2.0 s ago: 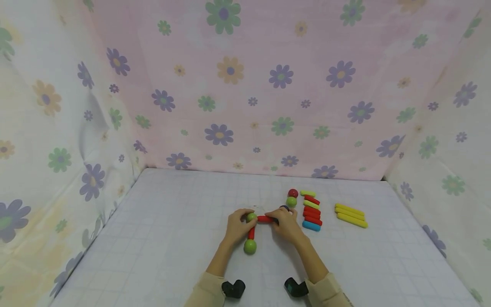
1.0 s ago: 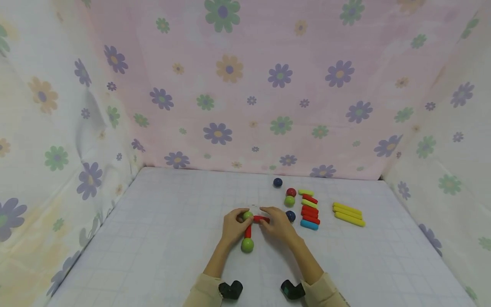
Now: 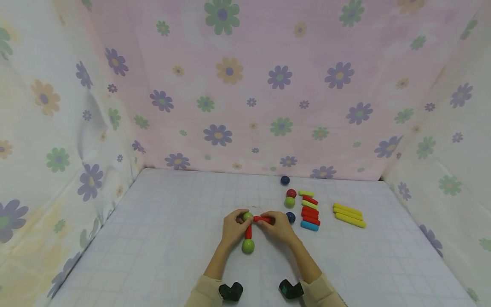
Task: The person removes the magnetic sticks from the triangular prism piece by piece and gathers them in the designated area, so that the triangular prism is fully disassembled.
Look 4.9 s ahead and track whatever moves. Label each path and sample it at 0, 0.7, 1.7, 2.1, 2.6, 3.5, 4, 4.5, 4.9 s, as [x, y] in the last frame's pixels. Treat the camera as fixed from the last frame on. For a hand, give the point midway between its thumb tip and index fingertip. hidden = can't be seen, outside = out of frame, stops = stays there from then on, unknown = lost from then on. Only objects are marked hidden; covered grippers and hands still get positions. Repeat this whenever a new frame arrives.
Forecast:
short red magnetic stick: [262, 219] [264, 217] [299, 221] [310, 226] [310, 231] stops
right hand: [263, 220] [266, 217] [303, 223] [314, 226] [316, 233] [318, 233] [314, 223] [276, 216] [262, 220]

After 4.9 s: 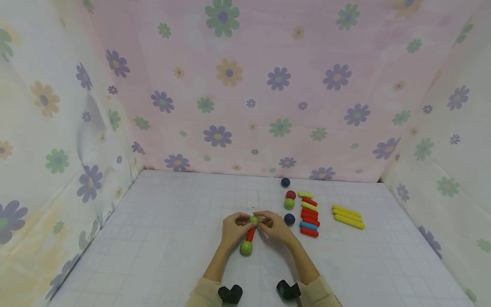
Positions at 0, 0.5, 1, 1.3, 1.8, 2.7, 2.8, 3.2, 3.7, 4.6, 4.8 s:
short red magnetic stick: [250, 235] [248, 236] [251, 226] [251, 226] [249, 225] [248, 224] [247, 224] [250, 226] [254, 230] [258, 231] [259, 230]
green magnetic ball: [254, 221] [256, 224] [263, 222] [263, 224] [265, 223] [268, 219] [267, 217] stops
green magnetic ball: [245, 248] [238, 248] [238, 228] [237, 228] [236, 227] [235, 228] [234, 227] [236, 230] [240, 230] stops
left hand: [258, 221] [258, 223] [253, 228] [253, 228] [252, 227] [251, 226] [251, 226] stops
right hand: [261, 220] [258, 225] [264, 222] [264, 224] [265, 223] [270, 218] [270, 217] [257, 226] [258, 232] [261, 233] [262, 233]

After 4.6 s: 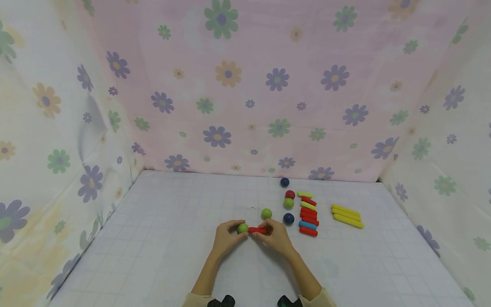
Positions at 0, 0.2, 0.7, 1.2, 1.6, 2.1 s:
short red magnetic stick: [257, 230] [259, 230] [259, 232] [271, 231] [291, 233] hidden
right hand: [261, 232] [261, 232] [262, 235] [275, 233] [296, 235] unknown

